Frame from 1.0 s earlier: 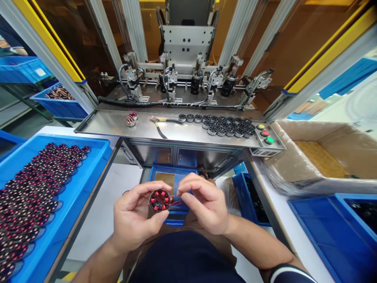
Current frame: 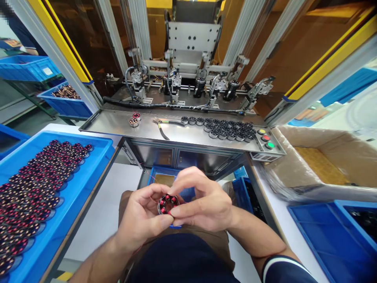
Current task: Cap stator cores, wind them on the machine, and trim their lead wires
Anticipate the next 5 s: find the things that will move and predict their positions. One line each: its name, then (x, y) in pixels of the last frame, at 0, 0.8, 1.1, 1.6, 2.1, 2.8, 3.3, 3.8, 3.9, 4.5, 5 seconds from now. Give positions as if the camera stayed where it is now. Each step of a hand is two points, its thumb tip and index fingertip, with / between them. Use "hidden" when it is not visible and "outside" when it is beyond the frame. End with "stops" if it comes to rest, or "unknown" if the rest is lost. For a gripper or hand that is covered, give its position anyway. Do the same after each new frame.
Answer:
red-wire wound stator: (168, 206) (168, 197) (169, 194) (168, 204) (170, 196) (176, 199) (174, 205) (172, 207) (170, 210) (172, 203) (177, 194)
left hand: (174, 218)/(175, 194) (176, 223)/(173, 185) (162, 204)/(170, 186) (143, 218)/(155, 192) (164, 218)/(156, 201) (170, 205)/(173, 194) (156, 192)/(179, 197) (150, 201)/(166, 184) (158, 191)/(183, 204) (156, 184)/(181, 196) (176, 208)/(171, 182)
right hand: (174, 228)/(174, 221) (183, 201)/(179, 203) (182, 196)/(178, 201) (181, 198)/(180, 202) (184, 190)/(183, 195) (187, 215)/(186, 196) (184, 200)/(184, 204) (185, 197)/(186, 204) (184, 204)/(184, 209) (186, 198)/(186, 203) (192, 183)/(193, 190)

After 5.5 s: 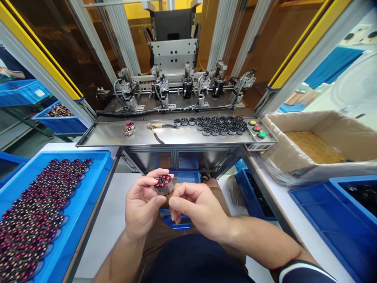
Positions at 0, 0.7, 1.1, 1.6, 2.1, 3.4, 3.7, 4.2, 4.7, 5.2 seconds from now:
red-wire wound stator: (164, 185) (174, 193) (171, 193) (169, 196) (169, 215) (126, 195) (136, 192) (147, 194) (147, 194) (148, 200)
cutting pliers with green-black handles: (158, 130) (158, 130) (158, 130) (158, 130) (158, 130) (159, 126) (183, 209) (175, 214) (177, 213) (175, 219)
left hand: (164, 198)/(156, 184) (177, 209)/(170, 182) (174, 203)/(171, 181) (170, 206)/(173, 189) (165, 221)/(173, 206) (130, 203)/(122, 186) (140, 198)/(132, 182) (150, 199)/(144, 184) (151, 202)/(144, 187) (146, 206)/(144, 198)
right hand: (170, 203)/(174, 210) (175, 204)/(176, 183) (184, 201)/(184, 200) (195, 192)/(195, 191) (194, 191)/(195, 197) (163, 135)/(160, 133) (182, 233)/(175, 200) (178, 234)/(164, 201) (181, 224)/(165, 201) (182, 232)/(164, 204)

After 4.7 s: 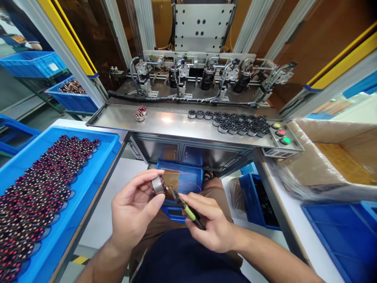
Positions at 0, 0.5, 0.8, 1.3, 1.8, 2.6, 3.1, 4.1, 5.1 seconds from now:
red-wire wound stator: (159, 186) (159, 193) (161, 193) (162, 196) (162, 199) (162, 194) (162, 194) (123, 191) hidden
cutting pliers with green-black handles: (187, 210) (186, 216) (186, 216) (185, 212) (190, 201) (194, 223) (192, 220) (184, 126) (168, 120)
left hand: (161, 194)/(157, 178) (156, 197)/(156, 190) (158, 199)/(159, 191) (160, 204)/(159, 196) (162, 207)/(162, 200) (159, 204)/(154, 193) (154, 203)/(151, 194) (121, 199)/(106, 183) (103, 135)/(96, 127)
right hand: (189, 221)/(176, 195) (190, 230)/(175, 199) (190, 228)/(175, 198) (189, 227)/(176, 195) (191, 213)/(179, 188) (206, 252)/(183, 210) (204, 249)/(177, 211) (185, 138)/(178, 121) (168, 125)/(169, 121)

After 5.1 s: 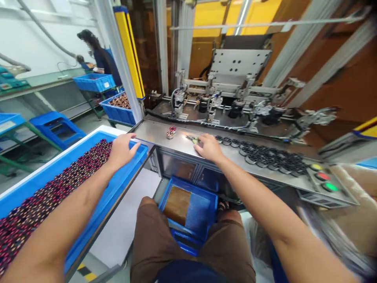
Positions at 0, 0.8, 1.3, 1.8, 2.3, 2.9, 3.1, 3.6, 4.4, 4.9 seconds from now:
copper-wire wound stator: (170, 134) (166, 137) (196, 200) (208, 208) (207, 207) (207, 214) (215, 220) (209, 213) (209, 220) (199, 214)
cutting pliers with green-black handles: (195, 141) (200, 138) (203, 144) stops
left hand: (140, 145)/(136, 138) (173, 142)/(159, 124) (194, 207)/(185, 181) (206, 216)/(200, 185) (205, 218)/(207, 188) (207, 225)/(205, 194) (210, 229)/(211, 199) (221, 230)/(216, 204) (212, 232)/(209, 210) (208, 223)/(205, 202)
right hand: (195, 145)/(197, 142) (203, 134)/(203, 127) (224, 213)/(223, 218) (208, 243)/(200, 232) (228, 219)/(222, 222) (235, 253)/(230, 232) (232, 235)/(237, 229) (230, 227)/(234, 234) (226, 220)/(228, 220) (221, 228)/(222, 228)

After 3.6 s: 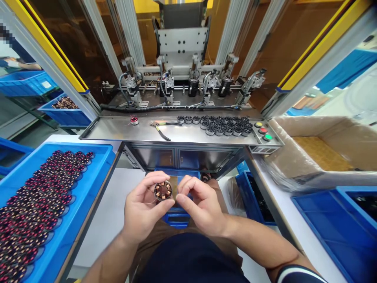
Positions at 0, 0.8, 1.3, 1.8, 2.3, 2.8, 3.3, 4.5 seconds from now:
copper-wire wound stator: (163, 191) (165, 198) (156, 195) (159, 200) (158, 203) (163, 206) (166, 205) (166, 197)
left hand: (173, 202)/(166, 181) (171, 206)/(163, 188) (164, 201)/(154, 183) (164, 207)/(157, 188) (163, 212)/(160, 191) (170, 217)/(167, 193) (174, 215)/(164, 191) (148, 213)/(148, 200)
right hand: (179, 197)/(185, 201) (173, 192)/(178, 191) (171, 200)/(175, 200) (174, 197)/(176, 202) (174, 206)/(171, 208) (174, 229)/(170, 206) (181, 210)/(177, 208) (176, 190)/(176, 196)

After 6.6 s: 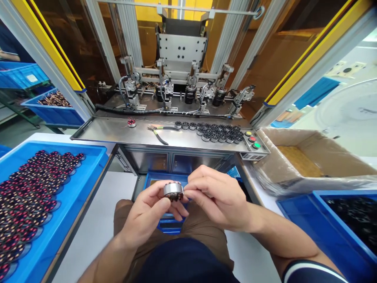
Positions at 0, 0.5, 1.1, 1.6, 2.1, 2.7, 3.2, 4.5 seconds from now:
copper-wire wound stator: (173, 192) (175, 203) (177, 202) (180, 193) (171, 185) (178, 195) (173, 194) (155, 218)
left hand: (168, 201)/(177, 190) (169, 194)/(188, 204) (169, 196)/(190, 204) (179, 204)/(173, 187) (171, 199)/(161, 187) (179, 214)/(168, 180) (176, 205)/(173, 183) (151, 225)/(158, 211)
right hand: (188, 193)/(186, 197) (188, 199)/(187, 204) (188, 200)/(189, 203) (189, 185)/(189, 191) (175, 202)/(178, 210) (176, 210)/(179, 186) (188, 201)/(189, 202) (171, 217)/(172, 219)

